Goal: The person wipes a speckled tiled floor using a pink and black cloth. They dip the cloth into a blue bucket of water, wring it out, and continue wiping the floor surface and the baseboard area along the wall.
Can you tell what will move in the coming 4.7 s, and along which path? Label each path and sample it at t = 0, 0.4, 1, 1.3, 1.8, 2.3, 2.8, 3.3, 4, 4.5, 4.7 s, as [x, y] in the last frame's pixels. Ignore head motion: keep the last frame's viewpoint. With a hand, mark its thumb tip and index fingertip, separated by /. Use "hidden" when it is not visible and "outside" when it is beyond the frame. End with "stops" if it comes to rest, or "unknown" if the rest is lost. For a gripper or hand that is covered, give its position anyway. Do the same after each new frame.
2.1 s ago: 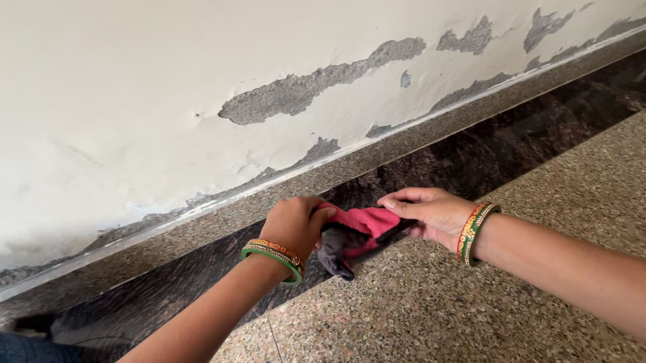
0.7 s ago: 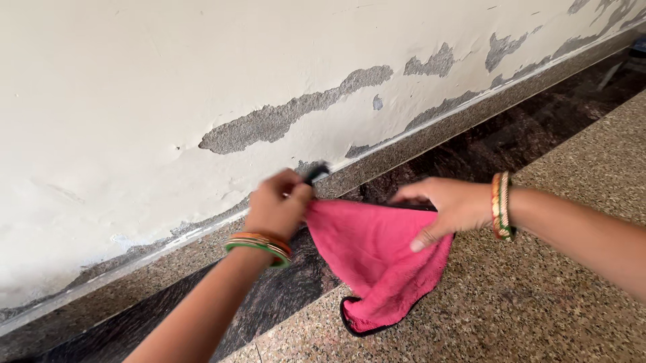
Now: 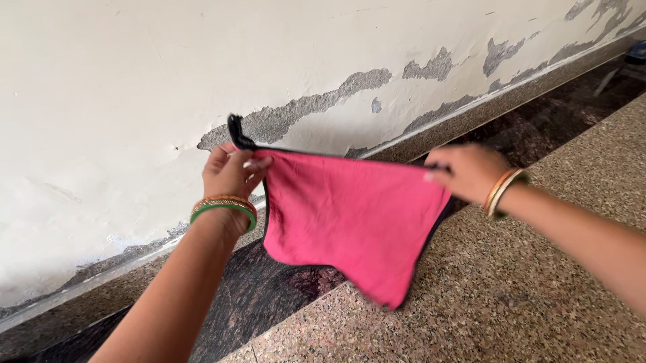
pink and black cloth: [353, 217] [347, 207] [380, 282] [374, 264] [393, 206] [297, 232] [165, 312] [196, 344] [389, 273] [468, 293] [472, 291]
left hand: [249, 150]/[241, 148] [260, 179]/[263, 181] [299, 269]/[287, 257] [359, 293]/[364, 262] [395, 235]/[392, 210] [291, 260]/[292, 237] [174, 343]/[165, 314] outside/[202, 344] [409, 332]/[393, 281] [466, 325]/[469, 293] [471, 324]/[474, 292]
right hand: [429, 176]/[432, 172] [472, 201]/[464, 199] [447, 241]/[437, 231] [395, 244]/[418, 237] [393, 183]/[414, 172] [302, 206]/[326, 191] [164, 288]/[192, 257] [192, 325]/[183, 303] [394, 257]/[390, 234] [484, 284]/[499, 263] [483, 281]/[500, 261]

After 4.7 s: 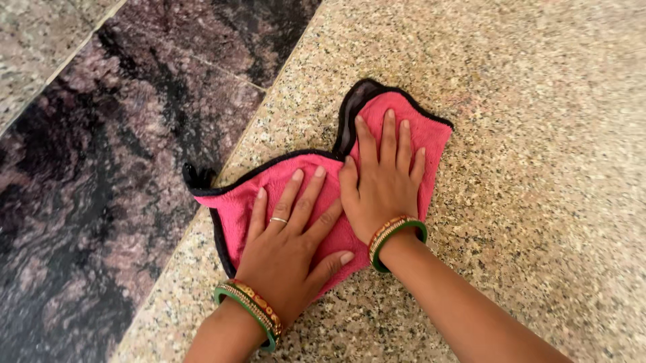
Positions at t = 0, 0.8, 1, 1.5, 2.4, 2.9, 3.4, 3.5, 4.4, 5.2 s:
pink and black cloth: [338, 192] [461, 262] [593, 298] outside outside [449, 360] [495, 215] [525, 208] [438, 255] [156, 257]
left hand: [351, 255]/[341, 196] [488, 338]/[467, 261] outside/[591, 300] outside outside outside [531, 296]/[511, 224] [550, 289]/[531, 214] [429, 341]/[435, 263] [198, 355]/[150, 274]
right hand: [348, 163]/[364, 119] [482, 234]/[481, 188] [627, 275]/[631, 228] outside outside [462, 331]/[480, 278] [509, 192]/[512, 150] [535, 184]/[546, 144] [451, 217]/[481, 180] [142, 219]/[111, 167]

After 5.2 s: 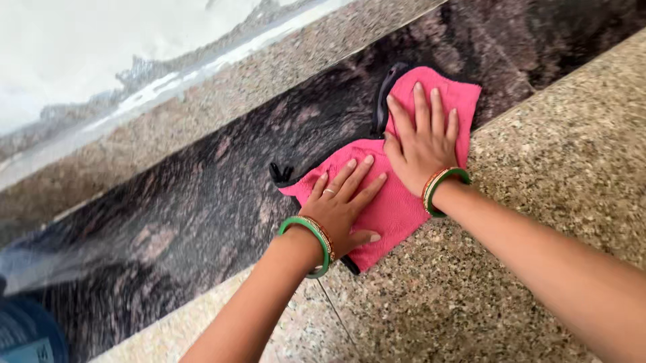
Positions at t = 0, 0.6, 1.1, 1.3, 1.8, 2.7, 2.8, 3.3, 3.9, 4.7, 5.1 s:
pink and black cloth: [389, 166] [408, 132] [627, 133] [639, 138] outside outside outside outside outside outside [493, 98]
left hand: [381, 242]/[384, 173] [434, 218]/[413, 135] [635, 222]/[623, 129] outside/[626, 136] outside outside outside outside outside outside [466, 132]/[481, 93]
right hand: [388, 139]/[395, 96] [414, 105]/[408, 71] [638, 109]/outside outside outside outside outside outside outside outside [480, 96]/[532, 51]

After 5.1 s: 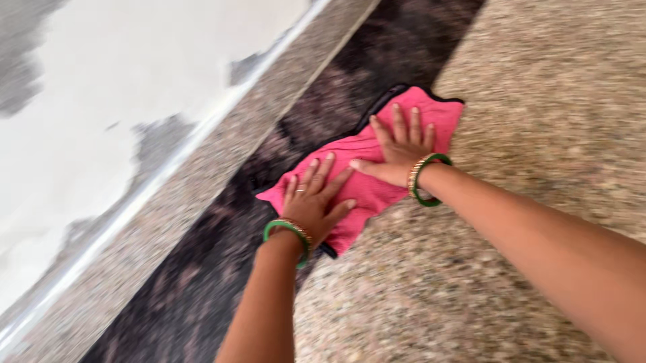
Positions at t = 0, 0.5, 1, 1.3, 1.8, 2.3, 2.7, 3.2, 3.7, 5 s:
pink and black cloth: [363, 166] [207, 278] outside outside outside outside outside outside outside outside
left hand: [353, 207]/[350, 169] [199, 325]/[193, 283] outside outside outside outside outside outside outside outside/[267, 354]
right hand: [353, 169]/[376, 114] [215, 306]/[212, 233] outside/[241, 332] outside outside outside outside/[209, 345] outside outside outside/[264, 321]

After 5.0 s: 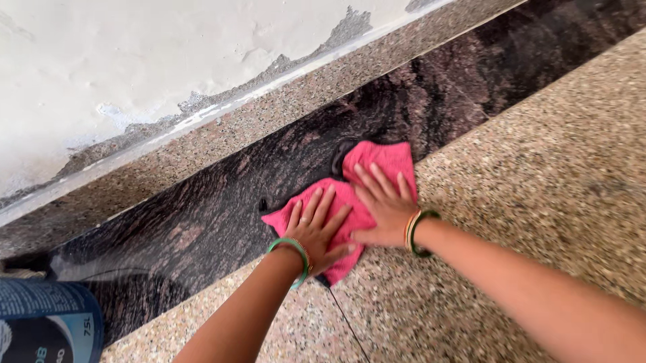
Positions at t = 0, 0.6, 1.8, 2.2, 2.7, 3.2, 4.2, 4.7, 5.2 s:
pink and black cloth: [345, 207] [416, 127] outside outside outside outside outside outside [623, 285]
left hand: [353, 249]/[347, 205] [432, 160]/[413, 120] [620, 303]/[616, 282] [577, 287]/[579, 276] outside outside outside [544, 310]/[540, 295] [589, 280]/[567, 250]
right hand: [354, 240]/[356, 181] [421, 152]/[424, 98] outside outside outside outside outside outside [643, 343]/[617, 306]

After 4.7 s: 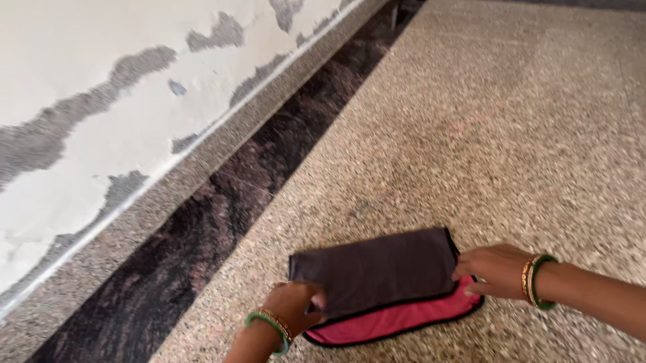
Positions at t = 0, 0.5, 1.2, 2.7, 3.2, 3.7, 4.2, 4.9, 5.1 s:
pink and black cloth: [382, 286] [373, 259] [417, 142] [458, 80] [605, 95] [595, 135] [589, 155] [607, 85] [638, 80]
left hand: [322, 311]/[320, 301] [359, 267]/[334, 256] [412, 137]/[386, 123] [461, 72]/[445, 57] [612, 97]/[600, 75] [594, 146]/[579, 115] [591, 163]/[582, 135] [617, 87]/[600, 62] [638, 83]/[623, 57]
right hand: [467, 293]/[455, 278] [393, 292]/[370, 277] [419, 138]/[412, 130] [467, 81]/[465, 70] [616, 96]/[615, 83] [602, 140]/[606, 119] [584, 164]/[602, 144] [618, 79]/[624, 68] outside

